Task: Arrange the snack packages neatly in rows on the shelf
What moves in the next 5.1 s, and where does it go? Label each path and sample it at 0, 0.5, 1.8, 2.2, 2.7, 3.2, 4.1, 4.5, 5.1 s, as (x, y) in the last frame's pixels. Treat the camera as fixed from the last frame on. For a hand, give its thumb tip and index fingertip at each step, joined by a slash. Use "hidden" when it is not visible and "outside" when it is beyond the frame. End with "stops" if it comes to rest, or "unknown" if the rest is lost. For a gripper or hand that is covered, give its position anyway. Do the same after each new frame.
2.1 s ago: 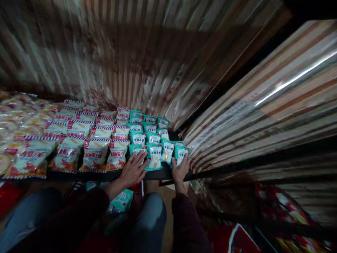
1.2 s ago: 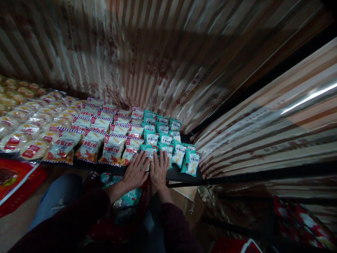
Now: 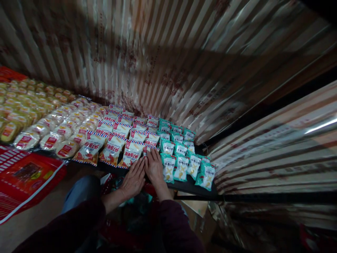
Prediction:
white snack bag with striped edge: (90, 148) (90, 148) (95, 141) (97, 141) (93, 151) (93, 151) (93, 151) (93, 151) (93, 141)
white snack bag with striped edge: (112, 150) (112, 150) (116, 142) (117, 142) hidden hidden hidden (116, 150) (116, 150)
white snack bag with striped edge: (131, 154) (131, 154) (123, 153) stops
left hand: (146, 179)/(148, 165) (133, 171)/(137, 158) (98, 153)/(94, 140) (98, 152)/(98, 140) (77, 147)/(74, 137) (49, 135)/(40, 127) (56, 138)/(47, 128) (68, 138)/(62, 129) (103, 149)/(101, 137)
right hand: (147, 158)/(147, 152) (156, 160)/(162, 152) (107, 152)/(105, 142) (102, 147)/(101, 137) (72, 131)/(73, 124) (58, 128)/(64, 120) (64, 125)/(65, 118) (87, 121)/(92, 116) (117, 125)/(118, 119)

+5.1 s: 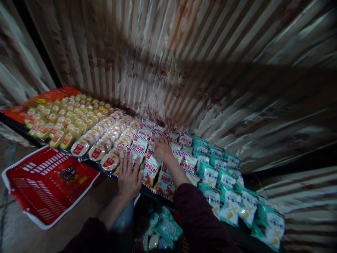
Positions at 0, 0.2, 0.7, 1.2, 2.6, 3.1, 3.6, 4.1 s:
white snack bag with striped edge: (150, 169) (150, 169) (150, 169) (150, 169) (154, 154) (152, 161) (151, 163) (149, 166)
left hand: (141, 170)/(141, 157) (142, 168)/(141, 156) (140, 175)/(136, 163) (140, 175)/(137, 164) (142, 175)/(140, 164) (144, 178)/(145, 167) (146, 179)/(145, 168) (149, 178)/(142, 166)
right hand: (153, 142)/(153, 136) (158, 145)/(156, 139) (146, 143)/(142, 140) (143, 137)/(142, 139) (147, 164)/(148, 153) (143, 174)/(146, 162) (145, 171)/(147, 159) (154, 159)/(155, 148)

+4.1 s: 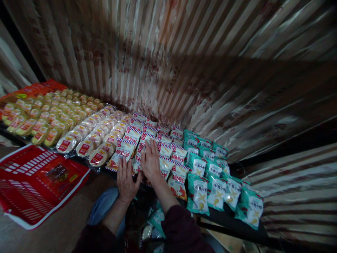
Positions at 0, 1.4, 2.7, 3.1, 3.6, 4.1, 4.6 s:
white snack bag with striped edge: (122, 153) (122, 153) (122, 153) (122, 153) (122, 153) (113, 159) (116, 156)
white snack bag with striped edge: (139, 159) (142, 160) (141, 161) (137, 163) stops
left hand: (139, 171)/(131, 159) (140, 171)/(137, 160) (141, 171)/(136, 159) (139, 170)/(130, 158) (139, 170)/(131, 158) (133, 172)/(127, 161) (130, 169)/(121, 159)
right hand: (144, 151)/(145, 141) (159, 158)/(162, 151) (149, 140)/(150, 137) (124, 141)/(125, 137) (125, 139)/(128, 134) (118, 145)/(119, 137) (126, 142)/(123, 142)

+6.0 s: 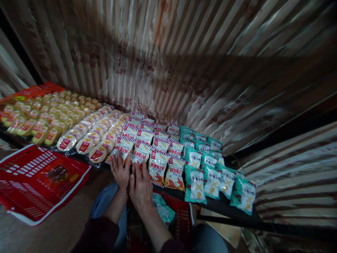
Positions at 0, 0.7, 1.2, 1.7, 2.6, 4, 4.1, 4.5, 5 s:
white snack bag with striped edge: (158, 167) (158, 167) (157, 163) (157, 162) (155, 160) (156, 161) (156, 161) (156, 162) (155, 166)
left hand: (131, 162)/(129, 153) (131, 162)/(129, 153) (144, 178)/(148, 167) (149, 179)/(153, 168) (126, 165)/(119, 155) (133, 158)/(128, 147) (133, 158)/(128, 147) (133, 158)/(128, 146) (169, 202)/(178, 190)
right hand: (134, 174)/(136, 162) (134, 168)/(136, 159) (156, 172)/(160, 161) (155, 173)/(159, 162) (142, 167)/(142, 156) (150, 170)/(154, 158) (150, 170)/(154, 158) (151, 172)/(155, 160) (176, 187)/(183, 176)

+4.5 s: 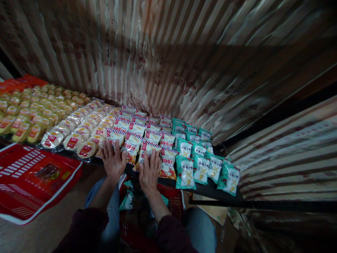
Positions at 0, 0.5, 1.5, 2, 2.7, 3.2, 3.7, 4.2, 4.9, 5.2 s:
white snack bag with striped edge: (167, 163) (166, 162) (166, 154) (166, 152) (166, 148) (161, 150) stops
left hand: (124, 151)/(118, 140) (160, 190)/(168, 178) (166, 171)/(170, 162) (161, 174)/(167, 164) (154, 162)/(156, 152) (148, 159)/(149, 148) (146, 158)/(145, 149) (146, 157)/(145, 148) (146, 156)/(144, 144) (147, 154)/(144, 144)
right hand: (143, 164)/(146, 152) (167, 176)/(174, 166) (167, 169)/(172, 159) (165, 162)/(168, 151) (161, 156)/(163, 145) (152, 146)/(152, 138) (134, 132)/(135, 125) (131, 128)/(133, 123) (130, 120)/(133, 119) (132, 116)/(135, 114)

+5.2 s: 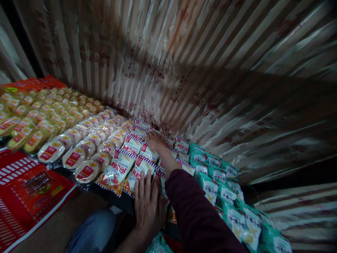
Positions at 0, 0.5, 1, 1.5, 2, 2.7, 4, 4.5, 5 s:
left hand: (162, 194)/(159, 177) (161, 193)/(158, 176) (161, 194)/(158, 177) (164, 198)/(158, 181) (159, 196)/(158, 180) (165, 201)/(167, 184) (168, 205)/(171, 189) stops
right hand: (146, 134)/(149, 131) (139, 135)/(140, 130) (123, 141)/(122, 133) (112, 164)/(111, 153) (134, 155)/(133, 144) (168, 160)/(166, 151) (165, 149)/(164, 145) (164, 151)/(163, 145) (159, 146)/(157, 140)

